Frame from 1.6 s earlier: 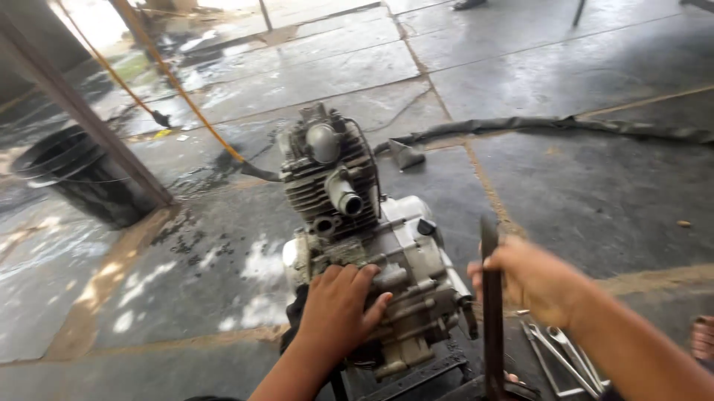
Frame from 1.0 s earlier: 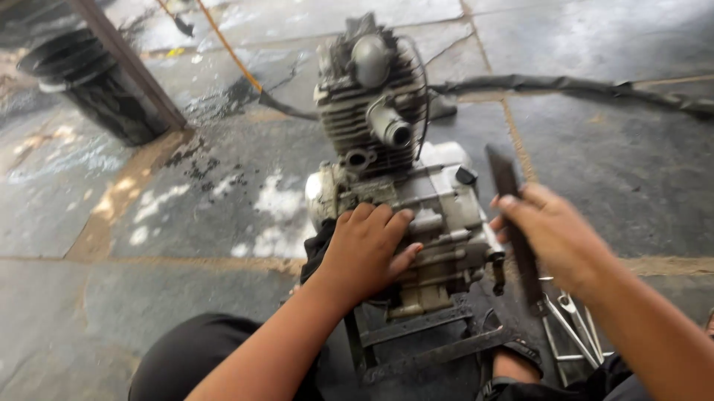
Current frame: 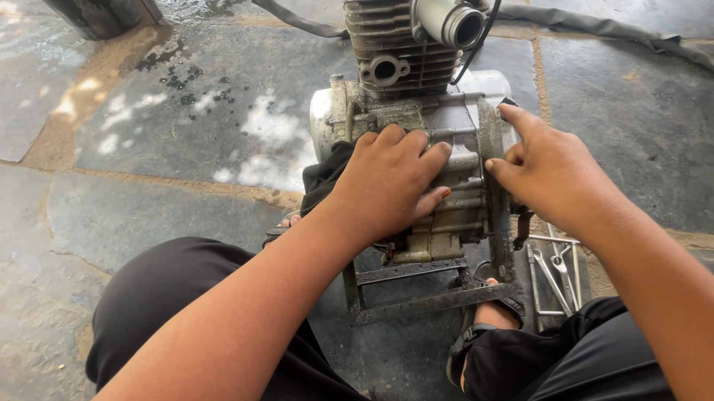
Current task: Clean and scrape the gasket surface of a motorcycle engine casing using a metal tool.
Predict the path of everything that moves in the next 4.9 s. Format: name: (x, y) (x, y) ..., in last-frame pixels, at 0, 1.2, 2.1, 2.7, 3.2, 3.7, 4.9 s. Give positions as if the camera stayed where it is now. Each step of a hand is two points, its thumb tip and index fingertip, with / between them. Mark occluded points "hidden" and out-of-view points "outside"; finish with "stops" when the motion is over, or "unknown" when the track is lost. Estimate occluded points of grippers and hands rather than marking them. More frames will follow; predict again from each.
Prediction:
flat metal scraper blade: (495, 189) (485, 219) (567, 150) (579, 158) (587, 164) (568, 162) (588, 95)
black cloth rag: (324, 178) (326, 180) (335, 179) (341, 175) (338, 172) (332, 175) (375, 221)
left hand: (441, 197)/(443, 151) (440, 205)/(442, 159) (441, 201)/(440, 154) (438, 200)/(438, 155) (438, 200)/(437, 155) (436, 195)/(435, 151) (390, 151)/(343, 63)
right hand: (490, 167)/(511, 105) (481, 185)/(485, 133) (537, 145)/(507, 137) (560, 155)/(511, 147) (559, 162)/(521, 161) (559, 166)/(507, 164) (593, 91)/(583, 78)

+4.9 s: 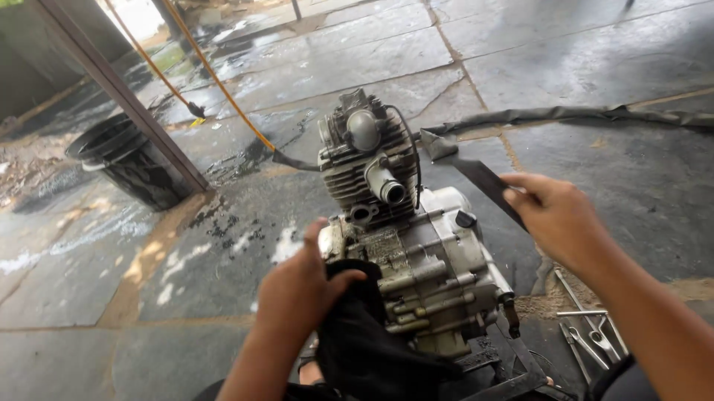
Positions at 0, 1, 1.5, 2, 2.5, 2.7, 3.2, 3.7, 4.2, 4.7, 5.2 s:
flat metal scraper blade: (508, 200) (455, 266) (463, 284) (515, 241) (510, 241) (526, 260) (530, 264) (519, 264) (523, 265) (542, 278) (553, 243)
black cloth rag: (363, 334) (317, 330) (314, 328) (314, 330) (322, 338) (332, 341) (348, 349) (349, 354) stops
left hand: (364, 275)/(320, 219) (399, 267)/(385, 240) (404, 278)/(389, 244) (404, 285)/(390, 249) (404, 282)/(387, 245) (401, 280)/(385, 244) (399, 279)/(385, 250) stops
right hand: (507, 200)/(502, 188) (447, 243)/(457, 235) (450, 258)/(462, 246) (490, 222)/(485, 232) (515, 247)/(520, 225) (519, 262)/(516, 245) (517, 257)/(510, 245) (511, 255)/(507, 249) (508, 283)/(503, 261) (525, 288)/(508, 269) (535, 263)/(511, 248)

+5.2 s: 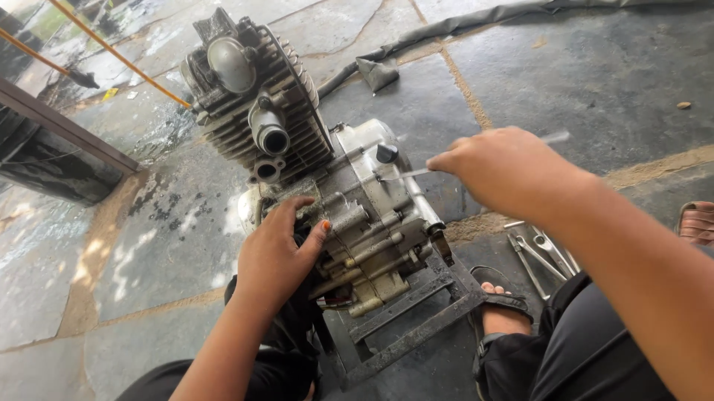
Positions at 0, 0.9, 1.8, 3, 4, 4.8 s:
flat metal scraper blade: (482, 156) (457, 182) (483, 181) (430, 275) (441, 278) (452, 276)
black cloth rag: (288, 317) (258, 307) (306, 294) (265, 312) (248, 285) (250, 291)
left hand: (326, 228)/(308, 202) (331, 227)/(312, 199) (295, 252)/(284, 217) (321, 258)/(323, 206) (304, 254)/(325, 198) (308, 256)/(326, 201)
right hand: (465, 181)/(442, 170) (439, 178)/(451, 185) (486, 193)/(477, 158) (426, 282)/(425, 267) (441, 286)/(437, 268) (449, 283)/(446, 266)

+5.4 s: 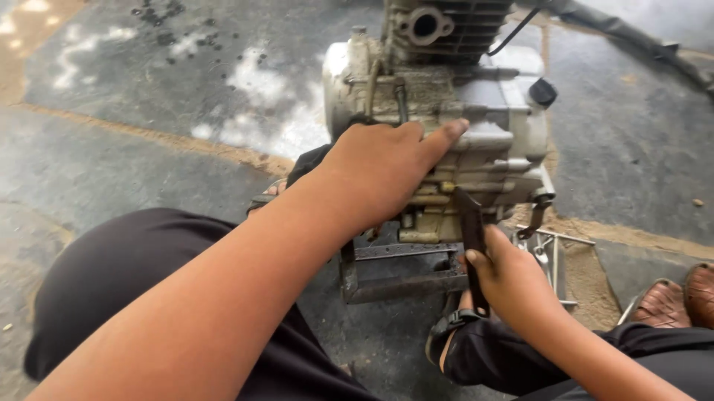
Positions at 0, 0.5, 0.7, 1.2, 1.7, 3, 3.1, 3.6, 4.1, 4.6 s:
flat metal scraper blade: (474, 247) (521, 234) (502, 243) (534, 234) (561, 213) (541, 214) (564, 179) (555, 193) (540, 198) (527, 202)
black cloth rag: (310, 165) (312, 168) (312, 168) (326, 200) (331, 216) (351, 245) (355, 240) (305, 170) stops
left hand: (410, 165)/(464, 121) (409, 171)/(463, 125) (408, 171)/(464, 125) (414, 173)/(463, 126) (413, 169)/(458, 120) (407, 185)/(438, 129) (403, 185)/(436, 129) (400, 192)/(431, 137) (403, 188)/(442, 128) (405, 188)/(441, 132)
right hand: (475, 255)/(486, 244) (509, 241)/(506, 228) (497, 247)/(499, 234) (521, 232)/(524, 228) (573, 226)/(567, 217) (552, 211)/(557, 206) (559, 203)/(557, 185) (555, 222)/(568, 199) (548, 212)/(545, 196) (543, 213)/(555, 188)

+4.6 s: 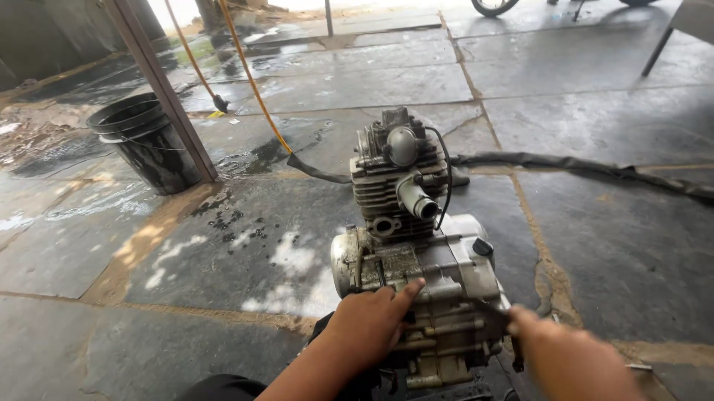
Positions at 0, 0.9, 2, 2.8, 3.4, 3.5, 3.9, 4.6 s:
flat metal scraper blade: (513, 325) (534, 323) (509, 331) (509, 322) (509, 322) (500, 334) (504, 327) (504, 326)
black cloth rag: (324, 330) (341, 359) (354, 384) (347, 387) (344, 397) (344, 391) (333, 397) (352, 391)
left hand: (400, 330)/(417, 282) (400, 328)/(416, 283) (398, 332)/(418, 279) (398, 337)/(417, 283) (394, 338)/(413, 285) (392, 337)/(414, 286) (393, 341)/(414, 292) outside
right hand: (528, 334)/(534, 309) (539, 326)/(548, 318) (520, 337)/(533, 328) (526, 337)/(528, 315) (519, 338)/(523, 320) (515, 357)/(508, 331) (516, 336)/(522, 331) (523, 353)/(521, 321)

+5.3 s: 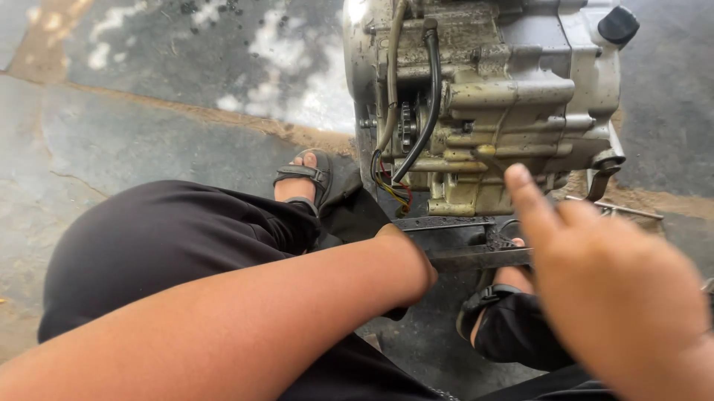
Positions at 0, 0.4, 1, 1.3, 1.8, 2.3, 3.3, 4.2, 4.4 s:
flat metal scraper blade: (524, 195) (493, 211) (440, 234) (476, 256) (464, 257) (454, 226) (659, 90) (551, 75) (550, 63)
black cloth rag: (357, 217) (393, 207) (381, 210) (376, 222) (383, 291) (340, 271) stops
left hand: (398, 297)/(414, 284) (387, 297)/(404, 283) (393, 302)/(410, 288) (383, 309)/(408, 289) (412, 240)/(409, 239) (456, 249)/(446, 253) (520, 132)/(501, 96) (523, 52)/(527, 42) (523, 46)/(516, 47)
right hand: (510, 282)/(524, 170) (488, 228)/(500, 179) (470, 191)/(457, 181) (492, 203)/(484, 195) (495, 187)/(476, 189) (478, 189)/(464, 196) (632, 88)/(645, 100) (555, 111)/(538, 84) (540, 101)/(535, 70)

